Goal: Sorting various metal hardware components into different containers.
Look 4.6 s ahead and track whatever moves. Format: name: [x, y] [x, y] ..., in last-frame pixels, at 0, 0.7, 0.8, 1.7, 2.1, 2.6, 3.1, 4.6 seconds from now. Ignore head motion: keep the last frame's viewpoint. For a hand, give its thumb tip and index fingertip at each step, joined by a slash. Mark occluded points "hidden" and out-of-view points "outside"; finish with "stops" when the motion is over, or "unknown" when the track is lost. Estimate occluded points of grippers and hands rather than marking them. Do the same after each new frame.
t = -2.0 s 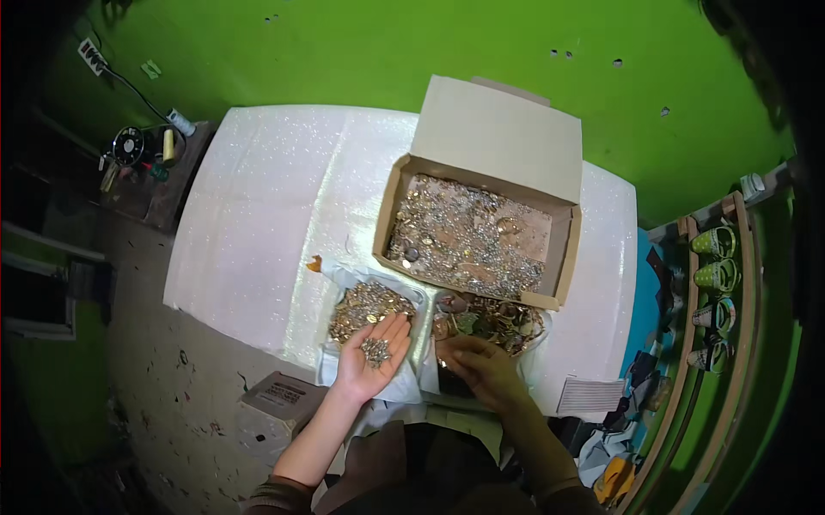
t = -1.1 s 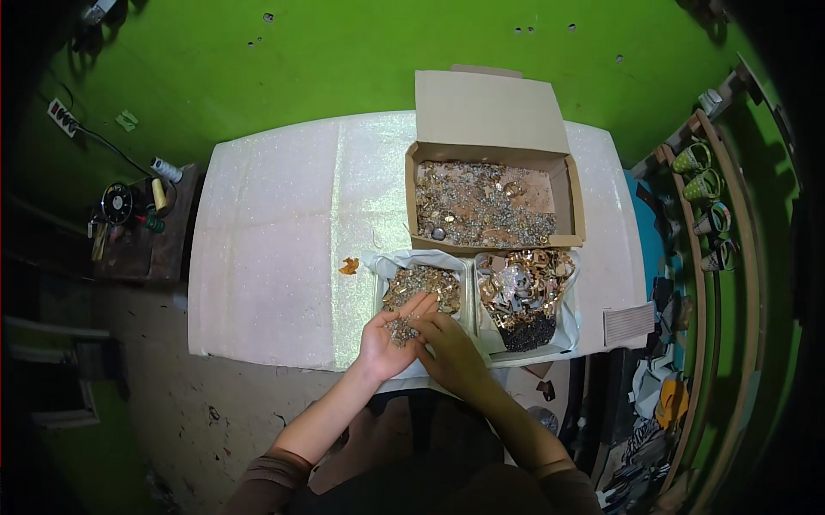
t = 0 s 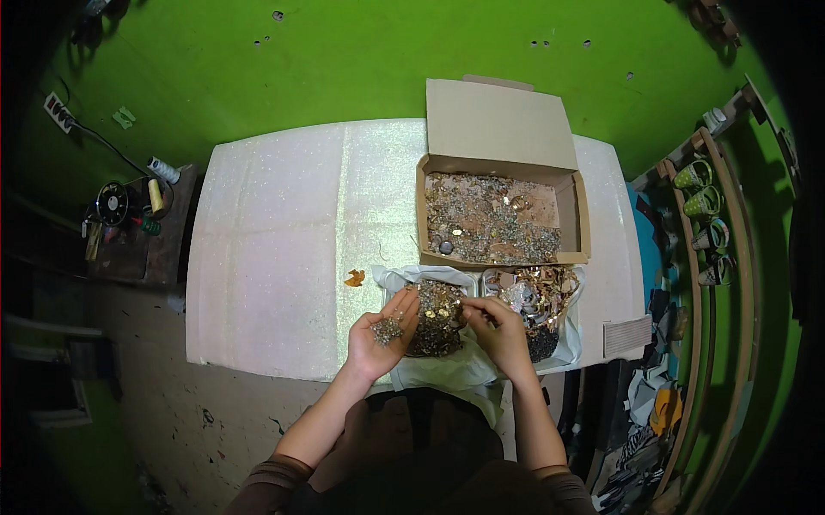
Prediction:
handful of small silver metal rivets: [385, 331] [391, 340] [394, 342] [388, 331] [380, 329] [385, 331] [387, 330] [424, 326]
left hand: [381, 315]/[405, 289] [395, 320]/[420, 304] [398, 321]/[422, 306] [387, 311]/[409, 294] [379, 308]/[401, 291] [382, 310]/[403, 292] [384, 310]/[406, 293] [412, 292]/[438, 284]
right hand: [465, 316]/[466, 305] [398, 354]/[398, 334] [399, 354]/[399, 336] [447, 315]/[446, 306] [447, 295]/[444, 287] [453, 310]/[442, 304] [442, 327]/[429, 316] [438, 307]/[424, 301]

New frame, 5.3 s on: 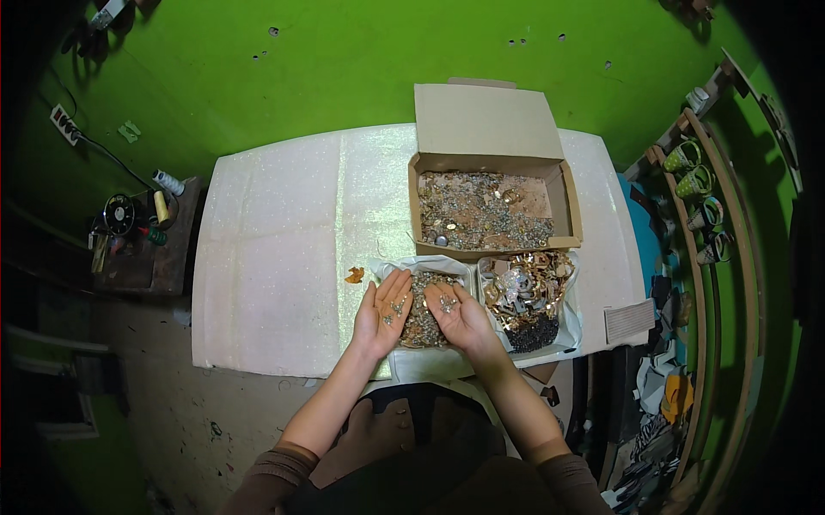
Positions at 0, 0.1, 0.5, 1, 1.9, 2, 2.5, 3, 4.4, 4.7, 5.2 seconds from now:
handful of small silver metal rivets: [394, 310] [394, 310] [403, 312] [415, 314] [446, 311] [450, 303] hidden hidden hidden hidden hidden
right hand: [454, 283]/[439, 285] [459, 282]/[441, 280] [462, 290]/[446, 286] [436, 304]/[418, 299] [463, 291]/[441, 287] [466, 290]/[446, 286] [442, 303]/[427, 298] [434, 299]/[417, 297] [443, 321]/[441, 302] [433, 335]/[432, 314] [465, 341]/[461, 324]

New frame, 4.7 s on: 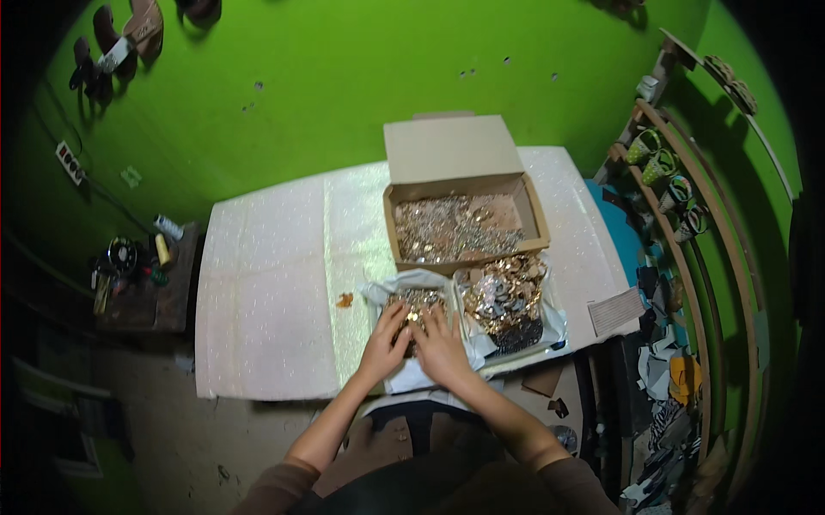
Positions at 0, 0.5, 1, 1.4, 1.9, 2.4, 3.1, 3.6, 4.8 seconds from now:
left hand: [408, 332]/[410, 309] [421, 339]/[422, 318] [464, 344]/[466, 322] [499, 326]/[480, 286] [483, 319]/[472, 285] [477, 314]/[473, 282] [442, 263]/[433, 247] [421, 271]/[408, 251] [426, 263]/[414, 246]
right hand: [420, 345]/[416, 325] [450, 347]/[444, 331] [504, 336]/[497, 326] [542, 308]/[537, 298] [540, 313]/[533, 305] [533, 287]/[525, 283] [493, 231]/[485, 228] [425, 250]/[408, 240] [462, 275]/[439, 269]

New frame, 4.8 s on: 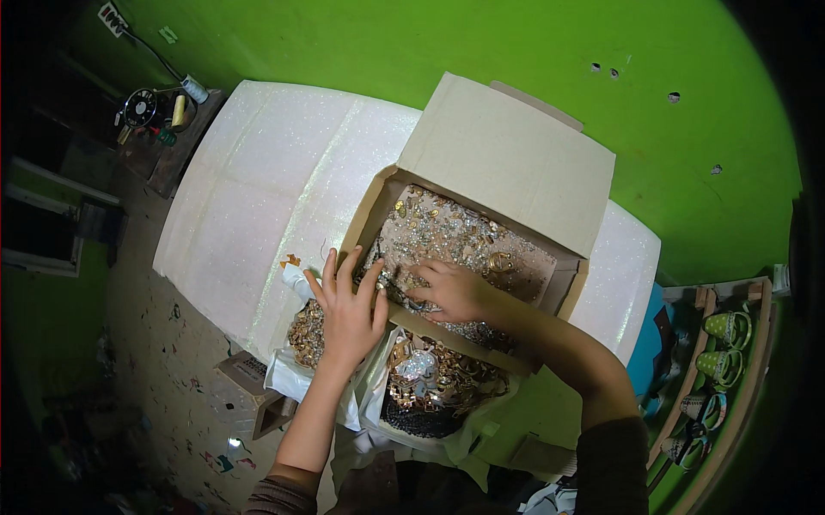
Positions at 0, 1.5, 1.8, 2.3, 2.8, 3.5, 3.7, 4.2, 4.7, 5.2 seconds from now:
handful of mixed gold and silver hardware: hidden [517, 312] [516, 312] [521, 311] [519, 315] [432, 384] [429, 376] [424, 384] [354, 386] [342, 378]
left hand: [380, 294]/[378, 264] [453, 313]/[465, 293] [442, 299]/[463, 286] [402, 291]/[426, 273] [402, 306]/[430, 290] [426, 348]/[452, 346] [421, 350]/[439, 346] [416, 355]/[445, 350] [343, 363]/[360, 351] [333, 355]/[348, 341]
right hand: [433, 313]/[411, 291] [527, 290]/[516, 287] [526, 290]/[515, 289] [532, 292]/[517, 285] [537, 297]/[516, 287] [453, 381]/[429, 366] [453, 387]/[427, 371] [441, 444]/[404, 403] [475, 402]/[459, 377] [414, 405]/[415, 381]

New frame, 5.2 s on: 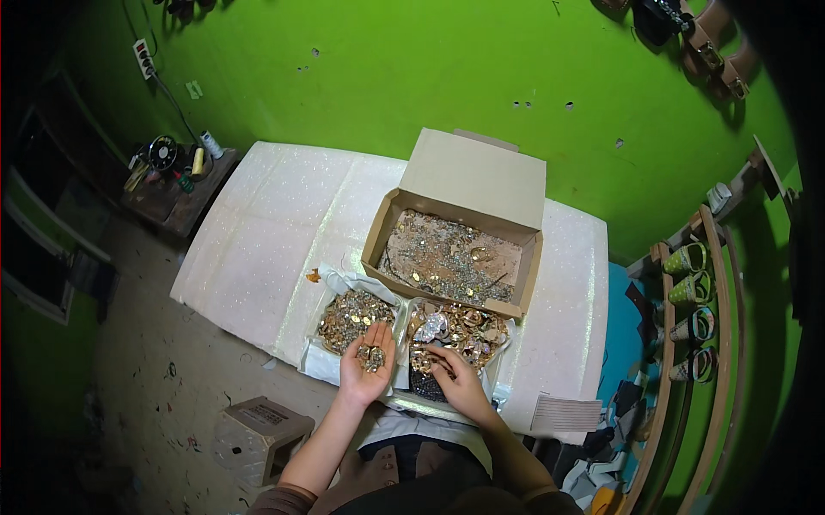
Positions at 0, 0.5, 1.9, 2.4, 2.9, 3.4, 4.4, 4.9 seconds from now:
handful of mixed gold and silver hardware: [370, 358] [350, 337] [333, 331] [329, 329] [326, 332] [327, 335] [333, 330] [332, 324]
left hand: [361, 337]/[373, 323] [347, 321]/[366, 306] [335, 314]/[357, 317] [331, 311]/[360, 311] [330, 317]/[359, 317] [326, 319]/[355, 317] [334, 314]/[361, 311] [331, 309]/[358, 305]
right hand: [436, 366]/[433, 346] [380, 348]/[379, 332] [347, 325]/[351, 320] [373, 315]/[375, 310] [331, 341]/[333, 334] [346, 327]/[346, 324] [335, 327]/[344, 325] [361, 313]/[367, 299]

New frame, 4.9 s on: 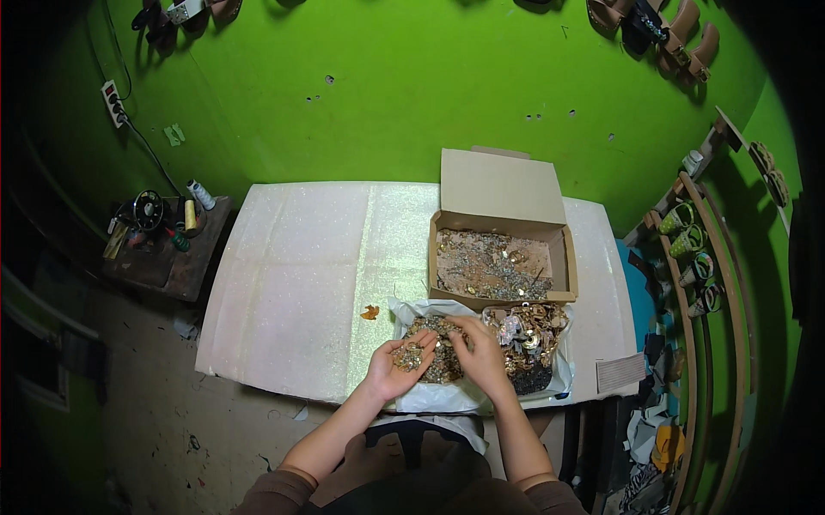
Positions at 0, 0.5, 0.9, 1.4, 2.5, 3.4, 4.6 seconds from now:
handful of mixed gold and silver hardware: [407, 355] [406, 355] [400, 357] [399, 355] [401, 354] [400, 362] [423, 370]
left hand: [404, 342]/[427, 330] [403, 342]/[425, 332] [397, 345]/[420, 333] [393, 342]/[417, 329] [396, 342]/[420, 331] [396, 349]/[421, 337] [421, 357]/[437, 349]
right hand: [452, 335]/[452, 320] [417, 375]/[417, 363] [415, 368]/[417, 361] [445, 338]/[444, 337] [430, 354]/[433, 344] [416, 375]/[422, 367] [441, 369]/[435, 358]

